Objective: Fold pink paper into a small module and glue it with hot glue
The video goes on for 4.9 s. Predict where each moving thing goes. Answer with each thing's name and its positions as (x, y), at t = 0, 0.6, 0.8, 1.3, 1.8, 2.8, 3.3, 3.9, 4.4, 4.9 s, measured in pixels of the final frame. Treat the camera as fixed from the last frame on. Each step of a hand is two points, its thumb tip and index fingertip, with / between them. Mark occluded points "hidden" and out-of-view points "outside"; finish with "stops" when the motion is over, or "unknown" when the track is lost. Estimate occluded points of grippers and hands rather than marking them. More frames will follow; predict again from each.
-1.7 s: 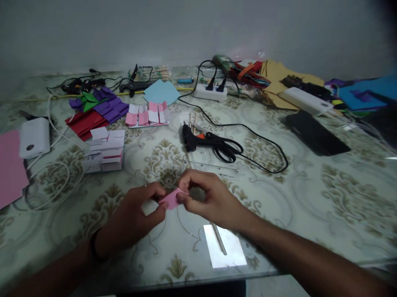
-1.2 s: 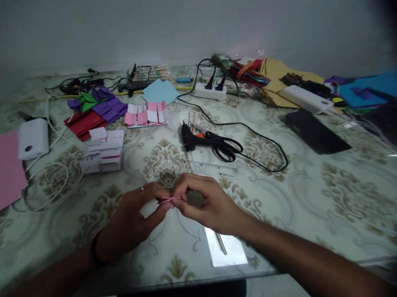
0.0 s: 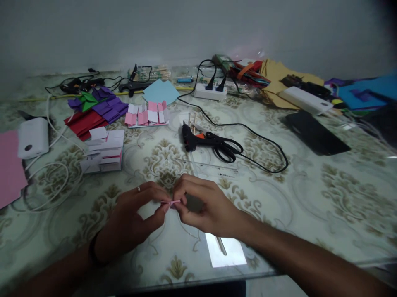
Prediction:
small folded pink paper module: (172, 203) (171, 197) (166, 192) (167, 193) (168, 185) (169, 202) (170, 204) (173, 207) (173, 199) (173, 199)
black hot glue gun: (193, 140) (193, 140) (193, 140) (193, 140) (193, 140) (197, 146) (212, 131) (211, 141) (195, 156) (192, 163)
left hand: (165, 203)/(171, 207) (159, 192)/(159, 207) (154, 184)/(151, 200) (164, 197)/(169, 194) (155, 190)/(164, 191) (166, 201)/(170, 203) (168, 211)/(174, 199) (164, 214)/(181, 197) (164, 206)/(174, 192) (167, 207)/(175, 193)
right hand: (173, 206)/(178, 211) (172, 193)/(177, 191) (171, 192)/(178, 197) (177, 192)/(173, 196) (191, 165)/(188, 169) (203, 156)/(200, 143) (213, 145)/(210, 141) (197, 148)/(203, 160) (180, 171)/(181, 169) (173, 193)/(178, 179)

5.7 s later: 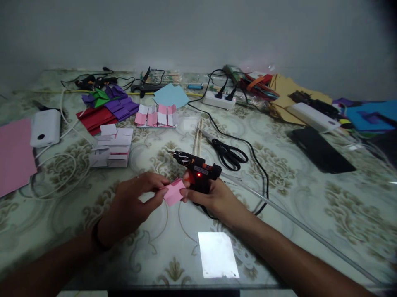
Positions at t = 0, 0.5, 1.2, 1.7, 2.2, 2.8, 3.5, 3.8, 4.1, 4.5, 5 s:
small folded pink paper module: (174, 192) (174, 187) (165, 176) (165, 176) (165, 176) (164, 176) (160, 175) stops
black hot glue gun: (199, 169) (199, 169) (210, 176) (197, 184) (197, 185) (198, 184) (201, 181) (202, 179) stops
left hand: (163, 187)/(164, 189) (165, 191)/(174, 185) (165, 187)/(168, 171) (166, 189)/(170, 171) (166, 189)/(170, 171) (164, 187)/(168, 171) (161, 183)/(165, 169) (159, 181)/(161, 168) stops
right hand: (178, 195)/(184, 182) (177, 194)/(183, 182) (190, 184)/(187, 180) (181, 193)/(181, 192) (181, 194)/(180, 193) (181, 191)/(181, 192) (184, 187)/(183, 188) (184, 185)/(184, 186) (185, 183)/(185, 185) (184, 183)/(187, 185) (185, 182)/(199, 189)

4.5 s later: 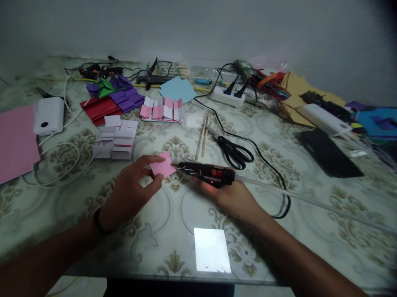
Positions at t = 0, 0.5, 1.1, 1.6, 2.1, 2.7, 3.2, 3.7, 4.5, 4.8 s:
small folded pink paper module: (163, 166) (164, 167) (169, 171) (173, 176) (177, 183) (179, 192) (178, 196) (180, 200) (180, 191) (179, 187)
black hot glue gun: (208, 174) (208, 173) (201, 162) (196, 162) stops
left hand: (161, 174)/(164, 161) (160, 175)/(165, 162) (168, 183)/(170, 167) (170, 188)/(172, 169) (165, 195)/(175, 177) (170, 201)/(182, 177) (166, 199)/(178, 192) (172, 203)/(179, 201) (171, 187)/(174, 193) (173, 186)/(172, 190)
right hand: (189, 179)/(191, 181) (190, 177)/(203, 185) (204, 170)/(201, 163) (190, 182)/(187, 164) (188, 189)/(186, 167) (187, 188)/(193, 190) (187, 191)/(192, 198) (182, 195)/(188, 198) (183, 192)/(185, 193) (182, 188)/(186, 188)

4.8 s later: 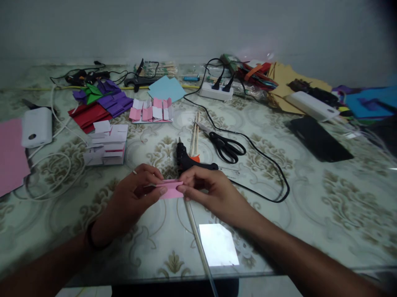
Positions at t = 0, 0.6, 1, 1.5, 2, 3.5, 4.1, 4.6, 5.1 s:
small folded pink paper module: (170, 188) (169, 191) (170, 197) (170, 197) (171, 190) (179, 191) (174, 185) (172, 191) (171, 194)
left hand: (165, 187)/(164, 192) (173, 193)/(166, 194) (177, 199)/(164, 201) (176, 199)/(164, 201) (174, 195)/(163, 199) (171, 196)/(169, 197) (169, 199)/(166, 201) (168, 193)/(165, 207) (169, 195)/(166, 210)
right hand: (173, 189)/(178, 188) (172, 193)/(175, 189) (168, 200)/(175, 199) (168, 204)/(176, 200) (172, 194)/(181, 195) (179, 195)/(176, 190) (178, 194)/(175, 177) (169, 195)/(182, 202) (171, 197)/(186, 207)

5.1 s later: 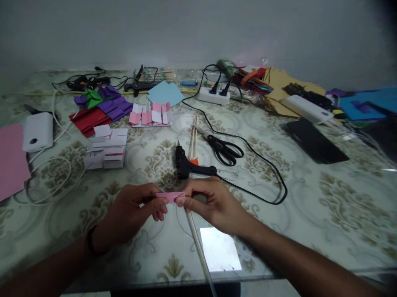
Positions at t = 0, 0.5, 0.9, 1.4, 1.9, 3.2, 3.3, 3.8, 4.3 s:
small folded pink paper module: (171, 196) (172, 200) (175, 192) (175, 197) (174, 198) (165, 178) (164, 177) (159, 171) (159, 173)
black hot glue gun: (186, 165) (186, 165) (186, 165) (186, 165) (186, 165) (187, 166) (189, 165) (216, 151) (211, 176)
left hand: (168, 198)/(165, 213) (169, 195)/(168, 205) (173, 209)/(174, 183) (164, 194)/(169, 195) (166, 194)/(166, 191) (162, 188)/(165, 169) (161, 187)/(163, 167) (159, 185)/(158, 164) (159, 186)/(159, 163)
right hand: (170, 200)/(185, 209) (168, 201)/(178, 208) (168, 208)/(179, 201) (173, 201)/(174, 188) (173, 189)/(177, 194) (196, 175)/(187, 163) (198, 174)/(190, 161) (206, 160)/(209, 159) (186, 183)/(201, 189)

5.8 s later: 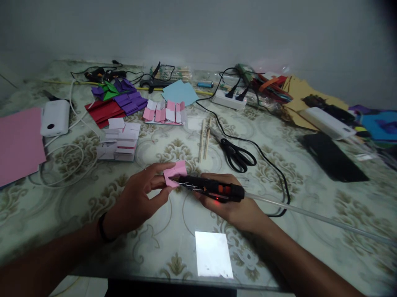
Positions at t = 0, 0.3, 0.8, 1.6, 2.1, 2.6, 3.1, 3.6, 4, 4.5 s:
small folded pink paper module: (175, 173) (173, 171) (171, 169) (169, 167) (169, 167) (174, 172) (183, 188) (184, 189) (184, 190) (181, 195)
black hot glue gun: (214, 188) (214, 186) (215, 182) (218, 178) (217, 178) (208, 161) stops
left hand: (173, 190)/(177, 166) (172, 187)/(175, 165) (169, 184)/(172, 162) (165, 181)/(167, 160) (165, 181)/(169, 161) (170, 187)/(173, 164) (178, 200)/(188, 180) (177, 199)/(183, 176) (177, 193)/(185, 188) (176, 194)/(174, 189)
right hand: (192, 195)/(207, 201) (194, 193)/(210, 197) (195, 190)/(209, 194) (198, 186)/(207, 190) (198, 181)/(210, 187) (217, 170)/(210, 159) (196, 175)/(188, 173) (192, 183)/(191, 181) (198, 183)/(191, 188) (189, 190)/(189, 194)

